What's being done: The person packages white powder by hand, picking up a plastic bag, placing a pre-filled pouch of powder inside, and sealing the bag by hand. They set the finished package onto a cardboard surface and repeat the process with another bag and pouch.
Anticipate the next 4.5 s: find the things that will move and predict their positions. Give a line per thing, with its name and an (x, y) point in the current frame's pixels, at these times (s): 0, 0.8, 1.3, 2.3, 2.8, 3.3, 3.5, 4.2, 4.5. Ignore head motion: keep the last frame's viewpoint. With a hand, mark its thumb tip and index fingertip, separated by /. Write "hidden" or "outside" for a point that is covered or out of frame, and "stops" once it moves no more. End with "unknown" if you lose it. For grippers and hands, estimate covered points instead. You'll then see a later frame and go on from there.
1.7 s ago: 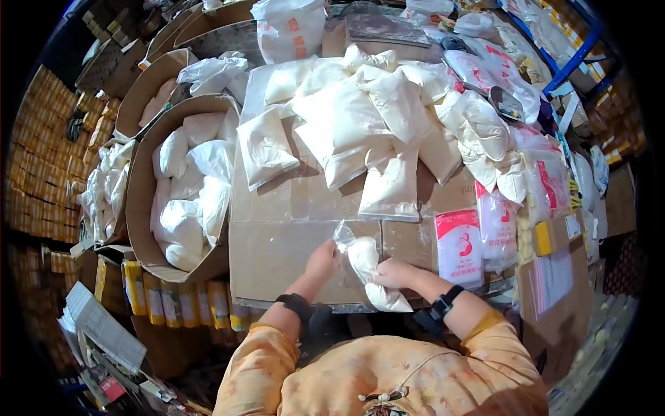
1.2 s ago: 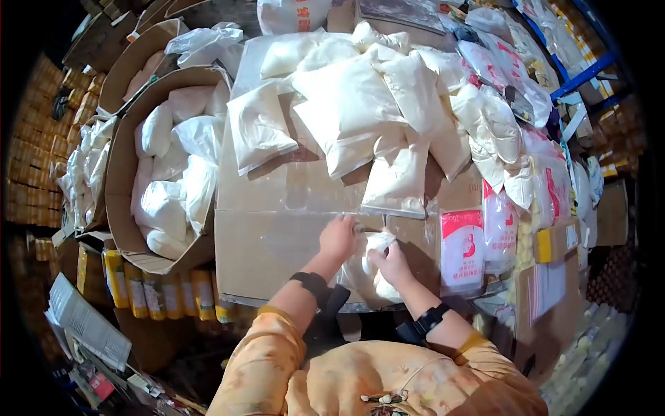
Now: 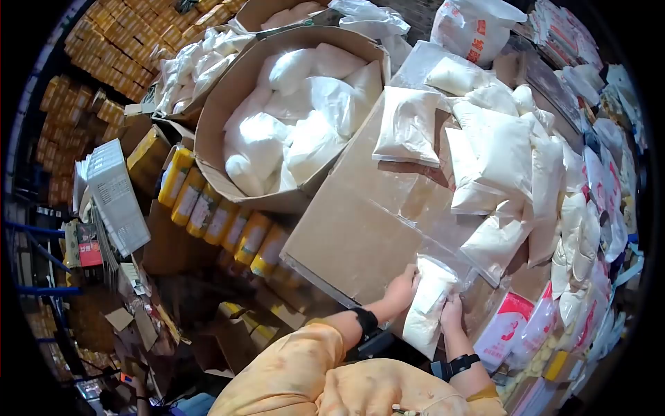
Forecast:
pouch of white powder: (428, 307) (416, 293) (448, 305) (461, 307) (462, 323) (463, 314) (460, 309) (462, 328) (466, 322)
clear zip bag: (436, 283) (421, 264) (446, 308) (458, 310) (461, 325) (461, 316) (460, 310) (462, 328) (466, 322)
left hand: (417, 277)/(415, 273) (401, 284)/(403, 281) (420, 316)/(428, 310) (435, 327)/(428, 327) (439, 310)/(428, 306) (440, 342)/(446, 337) (436, 334)/(440, 333) (432, 340)/(436, 339) (430, 327)/(429, 329)
right hand: (448, 290)/(442, 286) (438, 275)/(427, 272) (459, 318)/(450, 319) (480, 317)/(476, 313) (482, 341)/(487, 334) (467, 338)/(466, 335) (458, 333)/(459, 329) (477, 330)/(488, 319) (496, 319)/(496, 315)

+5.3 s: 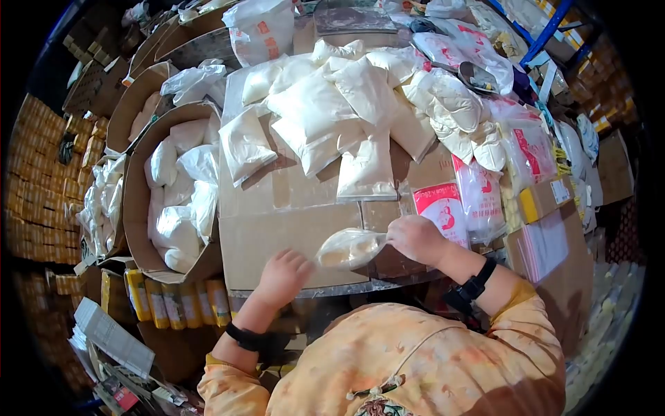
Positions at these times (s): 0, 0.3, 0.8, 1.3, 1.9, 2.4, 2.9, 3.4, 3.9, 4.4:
pouch of white powder: (349, 249) (350, 248) (351, 246) (349, 243) (329, 253) (326, 255) (326, 256) (330, 257) (334, 251) (349, 247)
clear zip bag: (349, 249) (350, 250) (351, 246) (349, 242) (327, 253) (324, 254) (323, 255) (327, 255) (332, 250) (349, 247)
left hand: (305, 274)/(305, 270) (329, 277)/(323, 249) (331, 259)/(332, 250) (318, 250)/(322, 247) (313, 255)/(313, 254) (309, 252)/(312, 252) (310, 252)/(311, 251) (311, 251)/(313, 252) (311, 251)/(310, 253) (329, 260)/(331, 250)
right hand: (396, 240)/(397, 237) (378, 258)/(369, 230) (373, 246)/(372, 242) (374, 232)/(371, 235) (321, 252)/(325, 248) (316, 249)/(321, 247) (316, 251)/(321, 248) (316, 252)/(320, 248) (331, 246)/(335, 242) (381, 248)/(371, 243)

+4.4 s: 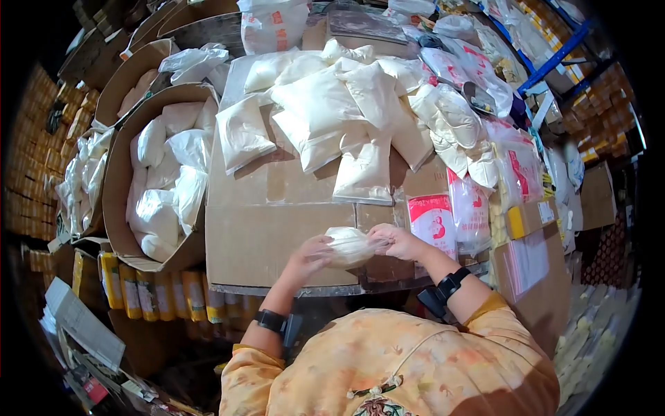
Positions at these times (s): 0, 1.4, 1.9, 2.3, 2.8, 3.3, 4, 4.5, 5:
pouch of white powder: (348, 246) (335, 256) (336, 256) (335, 257) (336, 259) (346, 250) (356, 259) (342, 260) (345, 251)
clear zip bag: (348, 246) (333, 252) (333, 252) (333, 255) (335, 257) (347, 247) (356, 259) (343, 259) (345, 251)
left hand: (328, 259)/(330, 248) (311, 247)/(314, 243) (309, 244)/(310, 245) (309, 243)/(309, 244) (310, 244)/(310, 245) (309, 243)/(309, 245) (366, 246)/(365, 239) (307, 267)/(308, 264) (310, 277)/(306, 249)
right hand: (379, 251)/(369, 245) (330, 241)/(334, 235) (330, 240)/(334, 236) (322, 241)/(324, 230) (317, 243)/(319, 238) (386, 222)/(387, 221) (375, 238)/(372, 238) (387, 242)/(386, 242) (378, 243)/(374, 234)

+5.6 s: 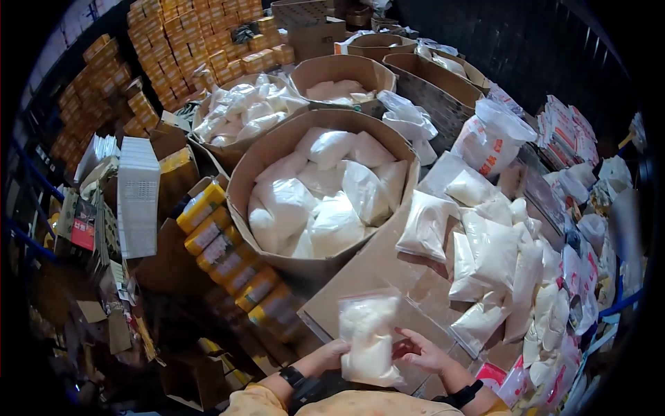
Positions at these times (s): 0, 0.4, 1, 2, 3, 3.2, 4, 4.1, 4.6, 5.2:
pouch of white powder: (369, 343) (299, 299) (225, 63) hidden hidden hidden hidden hidden hidden hidden
clear zip bag: (369, 335) (295, 289) (225, 63) hidden hidden hidden hidden hidden hidden hidden
clear zip bag: hidden hidden hidden hidden hidden hidden (467, 401) (467, 398) (469, 401) (457, 386)
left hand: (358, 344)/(371, 338) (283, 298)/(296, 292) (290, 188)/(285, 184) (418, 348)/(419, 343) (459, 383)/(459, 377) (490, 410)/(494, 401) (473, 394)/(469, 397) (472, 395)/(470, 396) (470, 399)/(468, 399) (456, 388)/(453, 393)
right hand: (402, 359)/(397, 333) (397, 327)/(396, 309) (403, 328)/(402, 314) (494, 394)/(491, 393) unknown

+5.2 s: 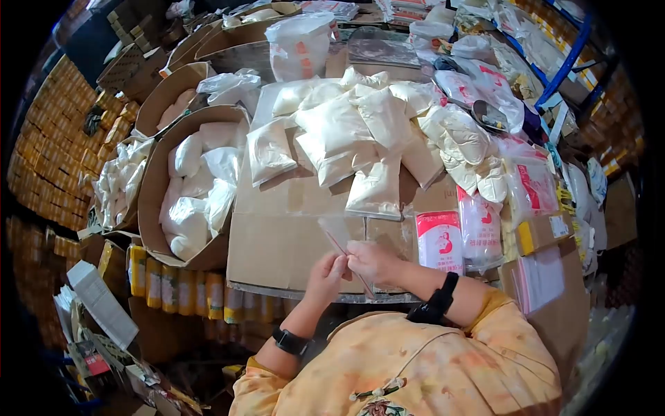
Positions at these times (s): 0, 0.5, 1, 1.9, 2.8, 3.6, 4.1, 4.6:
clear zip bag: (344, 255) (292, 244) (258, 239) (310, 192) (287, 216) (323, 213) (338, 224) (336, 233)
pouch of white powder: (375, 188) (373, 188) (349, 210) (365, 236) (344, 257) (351, 264) (345, 268) (340, 258)
left hand: (343, 257)/(349, 264) (270, 256)/(267, 251) (228, 246)/(228, 239) (303, 200)/(300, 197) (326, 217)/(324, 218) (327, 244)/(324, 235) (319, 244)/(317, 242) (315, 244)/(315, 239)
right hand: (349, 262)/(352, 261) (380, 191)/(387, 192) (342, 207)/(349, 206) (375, 250)/(379, 247) (347, 229)/(348, 233) (356, 229)/(357, 229) (357, 247)/(358, 249) (357, 245)/(358, 245)

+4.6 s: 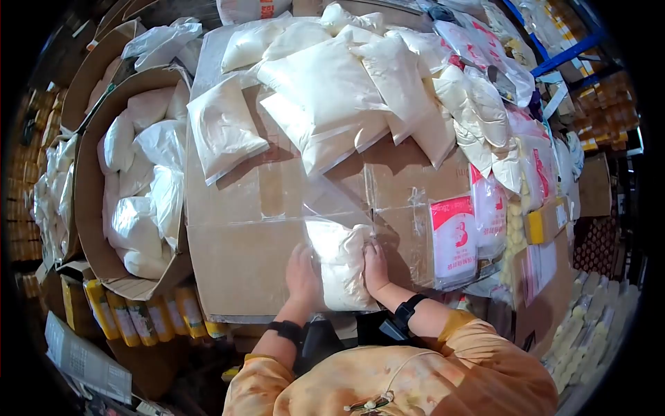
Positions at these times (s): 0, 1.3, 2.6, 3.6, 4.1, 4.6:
clear zip bag: (337, 237) (399, 301) (385, 280) (389, 279) (395, 293) (384, 298)
pouch of white powder: (341, 262) (400, 298) (385, 280) (389, 279) (395, 293) (384, 298)
left hand: (313, 260)/(313, 254) (360, 328)/(368, 316) (351, 290)/(340, 296) (357, 303)/(358, 300) (365, 332)/(370, 326) (341, 324)/(340, 319)
right hand: (365, 249)/(363, 246) (434, 305)/(426, 313) (424, 267)/(428, 267) (428, 278)/(424, 274) (416, 257)/(419, 254) (424, 282)/(425, 277)

